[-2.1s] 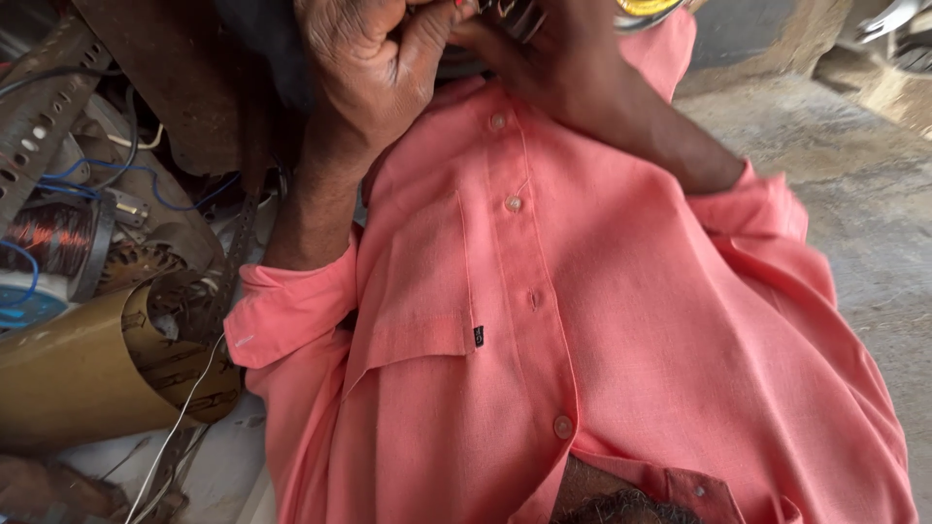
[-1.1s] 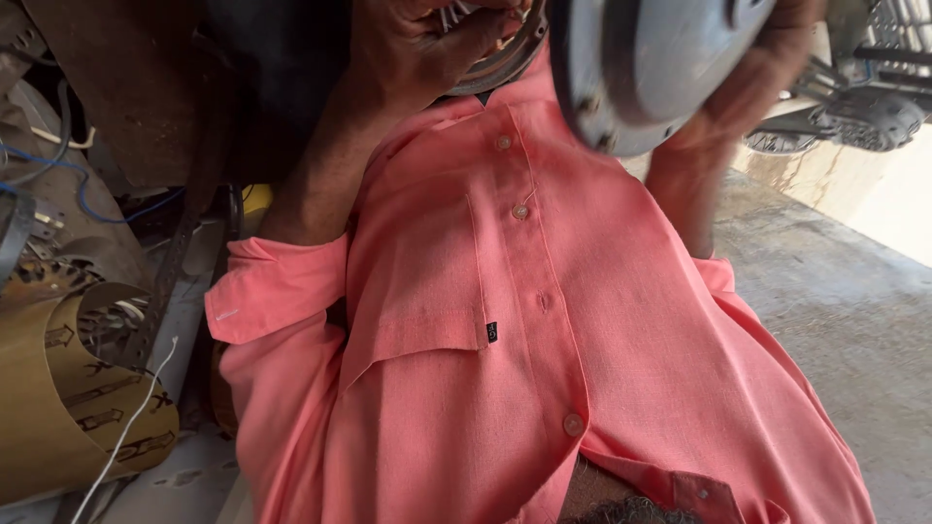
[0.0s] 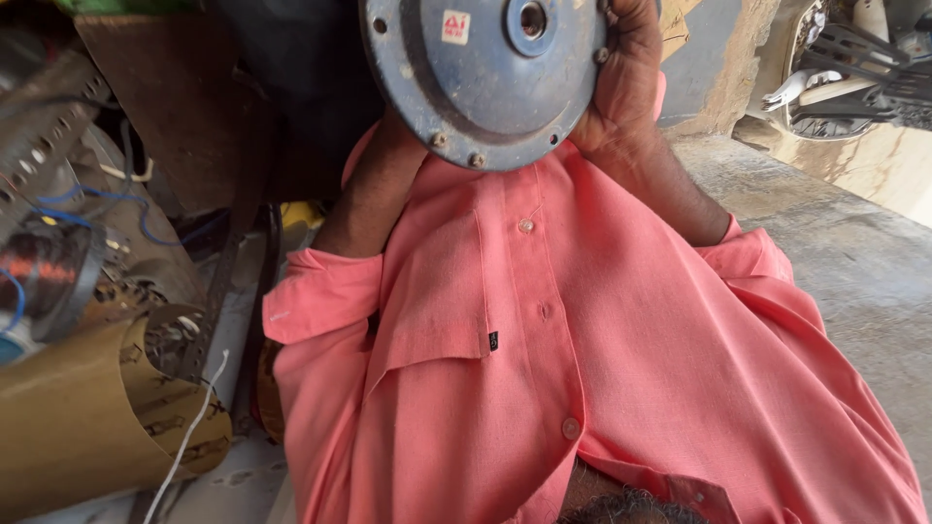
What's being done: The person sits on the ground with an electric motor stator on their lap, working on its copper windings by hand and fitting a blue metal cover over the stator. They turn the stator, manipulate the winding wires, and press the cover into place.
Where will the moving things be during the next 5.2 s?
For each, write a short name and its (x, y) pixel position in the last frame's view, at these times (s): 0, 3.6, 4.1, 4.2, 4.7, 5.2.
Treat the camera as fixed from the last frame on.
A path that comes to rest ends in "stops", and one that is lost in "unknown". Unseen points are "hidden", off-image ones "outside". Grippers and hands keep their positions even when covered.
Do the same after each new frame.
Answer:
copper-wound motor stator in maroon housing: hidden hidden (504, 71) (505, 64) outside outside
round blue metal motor cover: (492, 58) hidden hidden hidden (601, 22) outside

